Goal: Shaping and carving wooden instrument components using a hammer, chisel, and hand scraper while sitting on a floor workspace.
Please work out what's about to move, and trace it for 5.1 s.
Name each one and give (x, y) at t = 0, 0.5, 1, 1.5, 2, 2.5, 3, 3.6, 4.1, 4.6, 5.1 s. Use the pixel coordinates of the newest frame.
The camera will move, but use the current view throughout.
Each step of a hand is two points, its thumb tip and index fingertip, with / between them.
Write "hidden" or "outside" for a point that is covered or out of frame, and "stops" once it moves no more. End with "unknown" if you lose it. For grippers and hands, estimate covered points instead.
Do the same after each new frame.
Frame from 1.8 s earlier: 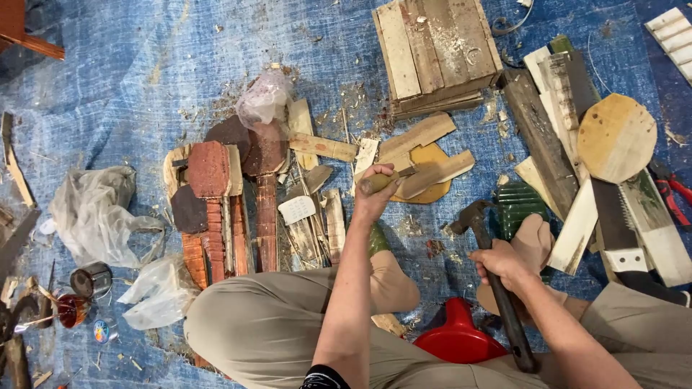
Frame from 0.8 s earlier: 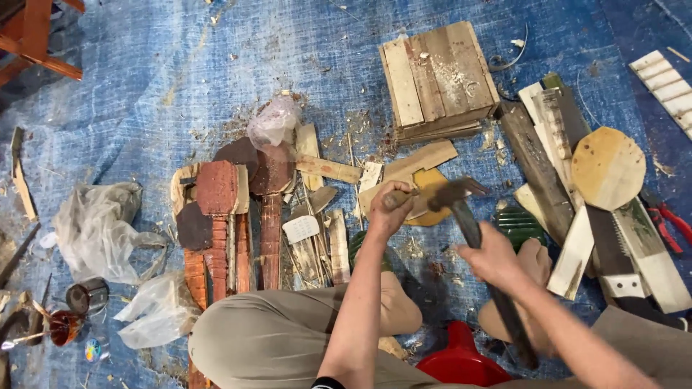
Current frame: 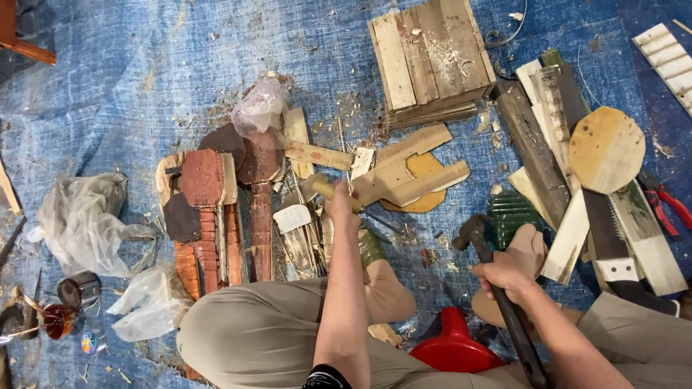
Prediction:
wooden-handled chisel: (337, 194) (363, 219) (358, 227) (342, 190) (353, 191) (360, 195) (364, 174) (374, 176) stops
forked wooden workpiece: (409, 171) (408, 170) (403, 182) (401, 187) (407, 184) (412, 179) (415, 174) stops
left hand: (341, 182)/(335, 184) (358, 198)/(350, 206) (360, 214)/(352, 217) (337, 172)/(327, 171) (366, 185)/(357, 184) (377, 189)/(365, 185) (376, 170)/(362, 161) (383, 175)/(367, 163) (385, 175)/(368, 165) (383, 179)/(369, 168) (381, 180)/(366, 168)

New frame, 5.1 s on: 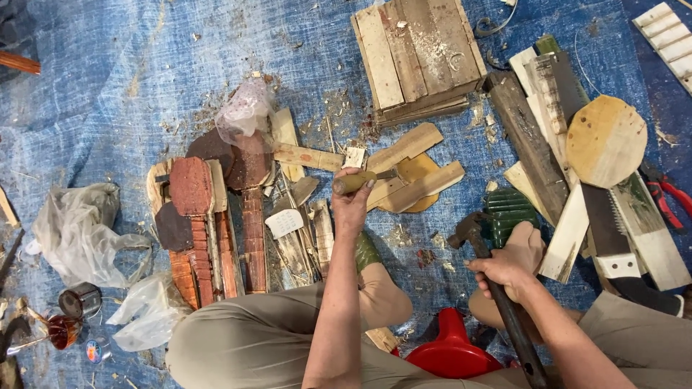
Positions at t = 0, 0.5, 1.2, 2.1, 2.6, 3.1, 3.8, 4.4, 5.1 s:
black claw hammer: (494, 285) (495, 285) (495, 286) (419, 222) (465, 221) (472, 235) (484, 287) (491, 290) (492, 290)
wooden-handled chisel: (363, 179) (361, 180) (367, 180) (371, 176) (373, 174) (387, 177) (374, 174) stops
left hand: (371, 180)/(355, 168) (369, 180)/(354, 170) (381, 179)/(364, 167) (387, 181)/(377, 167) (386, 174)/(374, 158) (400, 186)/(391, 172) (386, 176)/(373, 162) (378, 178)/(365, 165) (382, 179)/(368, 168)
right hand: (473, 267)/(480, 267) (473, 270)/(478, 271) (472, 267)/(480, 268) (394, 225)/(400, 209) (435, 219)/(451, 210) (413, 252)/(422, 230) (466, 273)/(471, 272) (470, 273)/(478, 270) (473, 275)/(478, 274)

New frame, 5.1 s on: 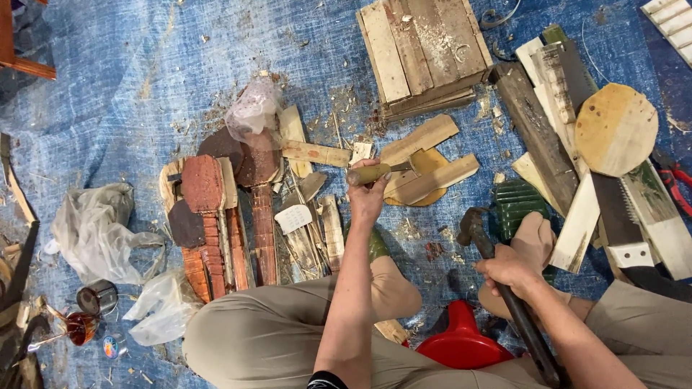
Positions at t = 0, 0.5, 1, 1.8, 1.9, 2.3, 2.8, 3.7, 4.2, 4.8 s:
black claw hammer: (502, 284) (505, 283) (477, 248) (485, 242) (493, 266) (501, 276) (503, 276) (502, 274) (502, 272) (468, 220)
wooden-handled chisel: (378, 172) (386, 171) (393, 171) (389, 169) (388, 170) (379, 172) (368, 175) (376, 176) (385, 174) hidden
left hand: (388, 173)/(373, 163) (399, 174)/(384, 160) (407, 173)/(398, 158) (402, 174)/(391, 158) (400, 173)/(391, 157) (394, 174)/(380, 160) (378, 176)/(362, 165) (388, 181)/(371, 170) (399, 177)/(384, 163) (399, 180)/(394, 168)
right hand: (482, 269)/(487, 268) (484, 269)/(491, 267) (456, 236)/(479, 238) (459, 232)/(474, 233) (471, 252)/(481, 253) (480, 259)/(487, 257) (481, 259)/(487, 259) (479, 257)/(485, 257) (478, 255)/(486, 255) (410, 253)/(415, 245)

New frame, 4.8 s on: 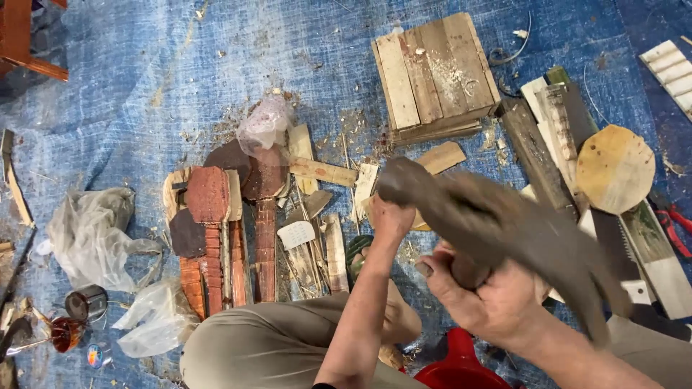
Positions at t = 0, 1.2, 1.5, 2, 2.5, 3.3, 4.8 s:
black claw hammer: (487, 243) (551, 303) (543, 309) (505, 314) (505, 313) (503, 312) (464, 237)
wooden-handled chisel: hidden (492, 210) (480, 216) (427, 198) (409, 200) (376, 197) (395, 194)
left hand: (409, 197)/(403, 185) (486, 254)/(462, 232) (468, 259)/(454, 241) (404, 202)/(394, 196) (392, 197)/(377, 183) (367, 194)/(349, 186) (408, 195)/(394, 186)
right hand: (427, 271)/(432, 264) (522, 284)/(531, 277) (515, 285)/(522, 284) (482, 290)/(506, 274) (479, 289)/(490, 289) (481, 290)/(490, 290) (433, 230)/(448, 215)

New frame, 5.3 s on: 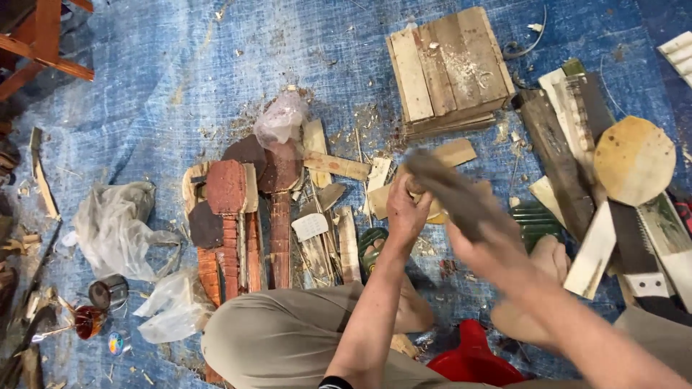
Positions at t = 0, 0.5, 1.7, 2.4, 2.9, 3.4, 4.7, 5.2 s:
black claw hammer: (476, 225) (513, 283) (475, 245) stops
wooden-handled chisel: (414, 187) (402, 185) (380, 190) (386, 188) (390, 188) (392, 187) (399, 185) (400, 186)
left hand: (427, 186)/(419, 181) (416, 181)/(402, 169) (380, 187)/(360, 182) (386, 185)/(366, 180) (394, 186)/(376, 179) (397, 184)/(377, 177) (412, 183)/(390, 174) (415, 185)/(395, 177)
right hand: (443, 207)/(414, 176) (488, 261)/(499, 263) (460, 229)/(466, 230) (459, 234)/(469, 231) (460, 234)/(468, 232) stops

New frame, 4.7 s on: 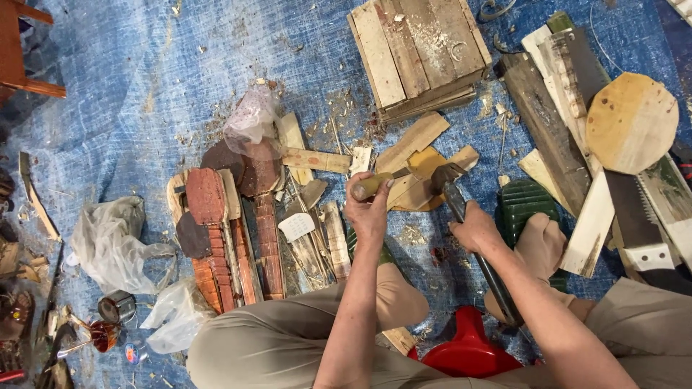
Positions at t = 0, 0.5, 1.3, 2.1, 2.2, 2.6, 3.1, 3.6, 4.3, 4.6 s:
black claw hammer: (472, 234) (471, 234) (470, 235) (470, 236) (471, 235) (473, 233) (475, 172) (439, 194) (436, 160) (512, 155)
wooden-handled chisel: (378, 183) (380, 184) (385, 186) (395, 172) (396, 173) (400, 166) (397, 163) (398, 163) (398, 159) (400, 150)
left hand: (391, 179)/(367, 172) (396, 180)/(374, 174) (399, 183)/(377, 175) (412, 169)/(393, 158) (413, 168)/(394, 158) (417, 163)/(400, 151) (419, 163)/(400, 155) (410, 166)/(400, 159) (417, 163)/(401, 155) (424, 159)/(403, 147)
right hand: (454, 223)/(464, 220) (454, 225)/(463, 223) (453, 225)/(462, 224) (453, 227)/(462, 223) (454, 226)/(462, 223) (456, 225)/(462, 223) (424, 214)/(439, 176) (417, 210)/(426, 198) (402, 182)/(411, 169) (437, 170)/(462, 167)

